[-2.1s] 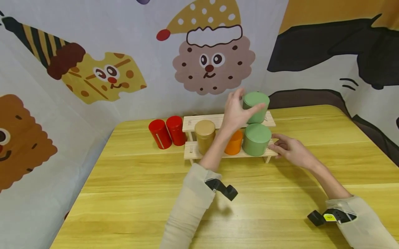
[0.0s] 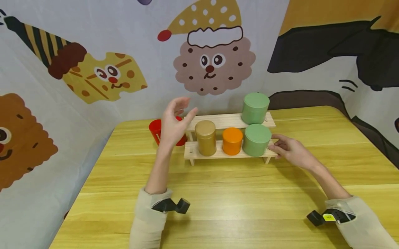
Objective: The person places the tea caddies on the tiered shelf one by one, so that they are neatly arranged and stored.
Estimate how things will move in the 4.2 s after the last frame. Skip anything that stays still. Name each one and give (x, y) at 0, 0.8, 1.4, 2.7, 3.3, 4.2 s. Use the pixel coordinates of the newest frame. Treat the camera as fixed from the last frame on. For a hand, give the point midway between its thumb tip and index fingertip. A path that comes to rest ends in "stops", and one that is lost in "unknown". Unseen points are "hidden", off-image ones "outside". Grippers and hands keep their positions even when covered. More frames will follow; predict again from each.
red tea caddy with gold stripe: (158, 133) (158, 133) (160, 134) (153, 123) (154, 114) (182, 104)
left hand: (193, 104) (168, 116) (159, 124) (151, 116) (153, 106) (180, 96)

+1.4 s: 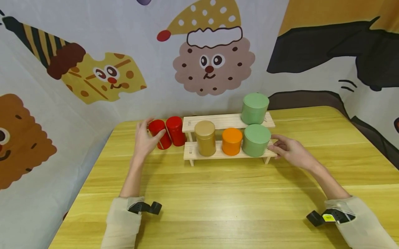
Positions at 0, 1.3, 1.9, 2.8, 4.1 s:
red tea caddy with gold stripe: (160, 134) (152, 123) (154, 114) (182, 105) (223, 104)
left hand: (158, 124) (150, 116) (153, 106) (180, 96) (224, 94)

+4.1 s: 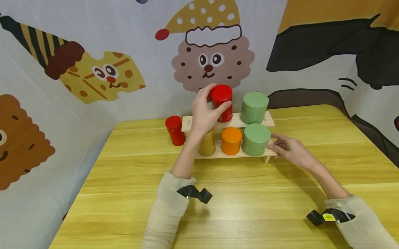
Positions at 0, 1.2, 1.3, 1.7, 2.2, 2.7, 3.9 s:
red tea caddy with gold stripe: (222, 103) (231, 105) stops
left hand: (224, 93) (234, 91) (234, 92) (234, 91) (219, 90) (205, 95) (174, 110)

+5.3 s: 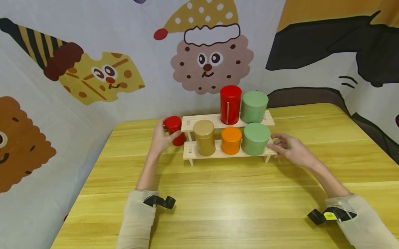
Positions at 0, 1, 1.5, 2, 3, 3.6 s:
red tea caddy: (175, 131) (165, 118) (167, 110) (181, 107) (199, 106) (201, 106)
left hand: (175, 124) (166, 112) (167, 104) (181, 99) (200, 97) (201, 96)

